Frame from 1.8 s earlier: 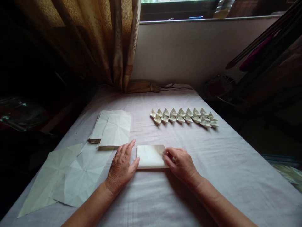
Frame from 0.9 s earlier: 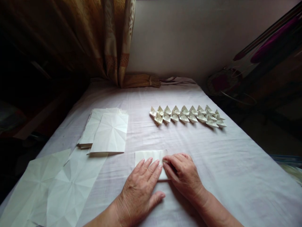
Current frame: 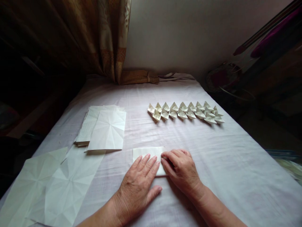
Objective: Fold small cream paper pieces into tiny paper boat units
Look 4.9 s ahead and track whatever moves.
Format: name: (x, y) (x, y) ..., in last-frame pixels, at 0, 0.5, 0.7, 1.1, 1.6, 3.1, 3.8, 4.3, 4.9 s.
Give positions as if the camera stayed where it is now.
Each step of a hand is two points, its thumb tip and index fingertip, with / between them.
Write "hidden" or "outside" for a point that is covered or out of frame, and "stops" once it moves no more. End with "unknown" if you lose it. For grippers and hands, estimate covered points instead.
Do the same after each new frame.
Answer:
left hand: (159, 187)/(161, 163) (159, 186)/(162, 163) (161, 187)/(161, 163) (161, 188)/(161, 163) (161, 187)/(160, 164) (134, 202)/(138, 181) (127, 202)/(136, 182) (126, 202)/(133, 186) (158, 176)/(157, 178)
right hand: (164, 157)/(162, 159) (165, 157)/(163, 159) (165, 158)/(162, 158) (165, 158)/(162, 158) (163, 161)/(163, 157) (168, 170)/(164, 159) (145, 202)/(135, 177) (177, 190)/(165, 177) (172, 179)/(166, 176)

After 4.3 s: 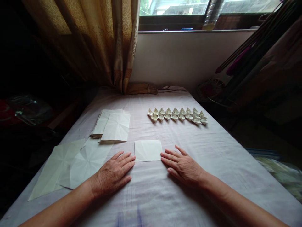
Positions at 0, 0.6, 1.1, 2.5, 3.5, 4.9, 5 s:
left hand: (130, 176)/(135, 165) (154, 159)/(153, 162) (152, 158)/(153, 161) (141, 160)/(145, 149) (146, 169)/(150, 158) stops
right hand: (168, 169)/(160, 161) (164, 160)/(160, 160) (166, 160)/(160, 151) (158, 153)/(160, 158) (157, 152)/(155, 144) stops

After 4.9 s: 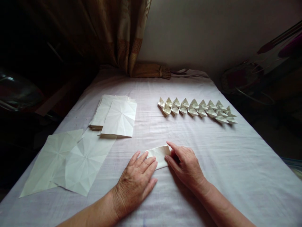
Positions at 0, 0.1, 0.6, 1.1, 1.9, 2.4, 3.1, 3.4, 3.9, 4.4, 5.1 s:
cream paper sheet: (158, 158) (157, 158) (158, 157) (158, 156) (158, 158) (158, 158) (157, 160) (158, 155) (153, 166) (154, 165) (152, 159)
left hand: (155, 178)/(159, 165) (156, 178)/(158, 165) (155, 176)/(159, 165) (154, 175)/(161, 167) (147, 186)/(153, 174) (142, 183)/(150, 173) (152, 173)/(149, 167) (156, 165)/(148, 162) (147, 170)/(152, 167) (150, 176)/(151, 174) (147, 161)/(148, 148)
right hand: (168, 155)/(166, 144) (168, 155)/(166, 144) (168, 155)/(167, 155) (161, 160)/(166, 156) (173, 160)/(174, 156) (173, 159)/(173, 157) (163, 171)/(159, 167) (157, 166)/(156, 165) (161, 169)/(155, 169) (165, 172)/(159, 168) (161, 160)/(160, 165)

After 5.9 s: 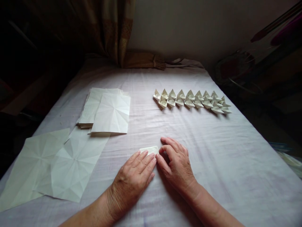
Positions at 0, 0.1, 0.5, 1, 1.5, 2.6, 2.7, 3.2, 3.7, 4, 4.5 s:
cream paper sheet: (150, 153) (149, 154) (150, 153) (150, 154) (150, 154) (150, 154) (150, 154) (150, 155) (152, 163) (152, 162) (150, 155)
left hand: (152, 171)/(157, 160) (152, 171)/(157, 160) (152, 171)/(158, 159) (151, 170)/(158, 159) (151, 170)/(158, 159) (151, 171)/(158, 159) (151, 171)/(158, 160) (147, 164)/(151, 154) (142, 171)/(152, 171) (144, 171)/(152, 171) (145, 164)/(147, 161)
right hand: (159, 154)/(160, 154) (159, 154)/(160, 152) (160, 154)/(159, 152) (167, 159)/(163, 160) (164, 160)/(160, 160) (164, 159)/(160, 159) (165, 160)/(161, 158) (160, 160)/(160, 159) (165, 163)/(162, 163) (165, 164)/(160, 164) (162, 161)/(160, 164)

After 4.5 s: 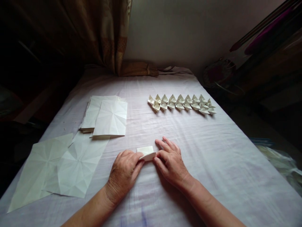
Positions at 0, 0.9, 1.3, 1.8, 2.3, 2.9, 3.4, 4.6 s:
left hand: (142, 160)/(144, 158) (148, 168)/(153, 155) (149, 169)/(152, 155) (149, 168)/(152, 155) (150, 167)/(152, 155) (148, 167)/(152, 154) (149, 169)/(153, 157) (137, 174)/(142, 164)
right hand: (157, 158)/(156, 161) (155, 154)/(156, 159) (155, 154)/(156, 157) (155, 154)/(156, 156) (157, 157)/(152, 147) (156, 158)/(151, 150) (159, 164)/(152, 157) (158, 172)/(151, 161)

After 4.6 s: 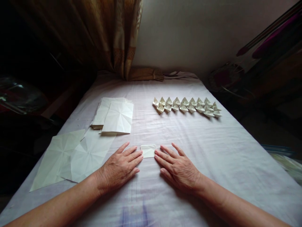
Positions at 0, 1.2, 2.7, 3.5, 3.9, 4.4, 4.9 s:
cream paper sheet: (148, 151) (152, 150) (153, 146) (154, 148) (156, 143) (157, 145) (157, 146)
left hand: (140, 169)/(145, 160) (144, 156)/(148, 149) (145, 144)/(148, 140) (148, 146)/(148, 147) (151, 147)/(147, 136) (157, 150)/(148, 137) (159, 151)/(153, 157)
right hand: (161, 169)/(153, 158) (154, 160)/(154, 146) (162, 148)/(160, 142) (158, 150)/(157, 143) (160, 148)/(158, 138) (155, 151)/(155, 158) (158, 152)/(158, 162)

